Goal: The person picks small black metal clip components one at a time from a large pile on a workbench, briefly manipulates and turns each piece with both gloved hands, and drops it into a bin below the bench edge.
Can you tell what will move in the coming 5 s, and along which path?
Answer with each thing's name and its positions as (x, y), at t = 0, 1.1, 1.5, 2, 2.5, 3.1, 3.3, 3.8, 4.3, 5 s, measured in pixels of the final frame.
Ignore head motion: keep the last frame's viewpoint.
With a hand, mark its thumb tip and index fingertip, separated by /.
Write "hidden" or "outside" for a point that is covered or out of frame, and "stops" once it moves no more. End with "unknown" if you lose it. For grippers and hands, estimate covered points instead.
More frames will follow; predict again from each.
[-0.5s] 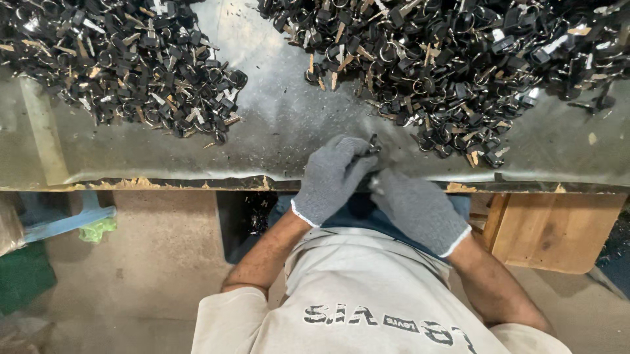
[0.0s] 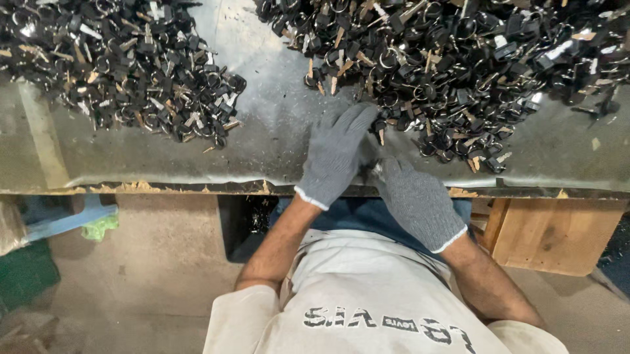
black-headed keys on a ring: (379, 128) (360, 147) (358, 148) (365, 154) (365, 152) (369, 161) (390, 165) (379, 169) (362, 144) (363, 141)
small metal trimming tool: (377, 168) hidden hidden (380, 163) (371, 160) (370, 181) (369, 177) (368, 166) (367, 155) hidden
left hand: (355, 142)/(366, 114) (346, 166)/(350, 148) (345, 167)/(352, 141) (349, 166)/(345, 161) (356, 174)/(348, 174) (367, 174)/(367, 151) (382, 182)/(378, 171) (368, 171)/(366, 161) (349, 162)/(348, 146) (348, 166)/(351, 149)
right hand: (376, 182)/(386, 164) (368, 163)/(376, 136) (371, 168)/(376, 154) (374, 176)/(384, 155) (376, 167)/(384, 153) (366, 206)/(372, 188) (364, 205)/(370, 193) (370, 193)/(379, 181) (363, 160)/(374, 138) (372, 159)/(381, 147)

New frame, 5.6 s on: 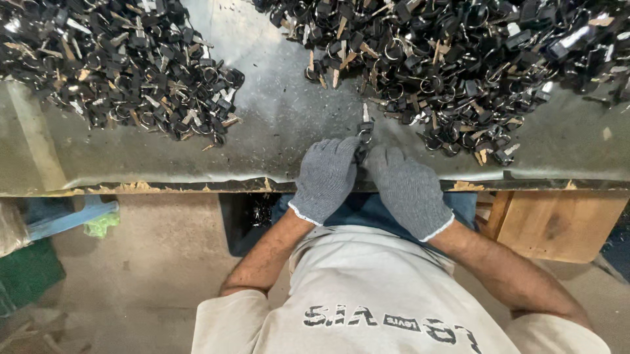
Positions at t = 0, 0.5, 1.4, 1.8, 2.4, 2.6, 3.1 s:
black-headed keys on a ring: (364, 133) (364, 133) (366, 141) (319, 140) hidden hidden hidden
black-headed keys on a ring: (312, 73) (312, 73) (312, 73) (312, 73) (312, 73) (344, 112) (360, 140)
small metal trimming tool: hidden (383, 144) (366, 162) (378, 152) (376, 161) stops
left hand: (351, 159)/(354, 137) (354, 159)/(351, 137) (353, 168)/(359, 145) (323, 152)/(316, 133) (318, 126)/(303, 102) (341, 128)/(333, 110) (349, 155)/(344, 134)
right hand: (374, 161)/(385, 152) (374, 158)/(385, 130) (370, 171)/(377, 157) (377, 163)/(384, 129) (374, 172)/(388, 153) (372, 174)/(386, 154) (374, 166)/(384, 137)

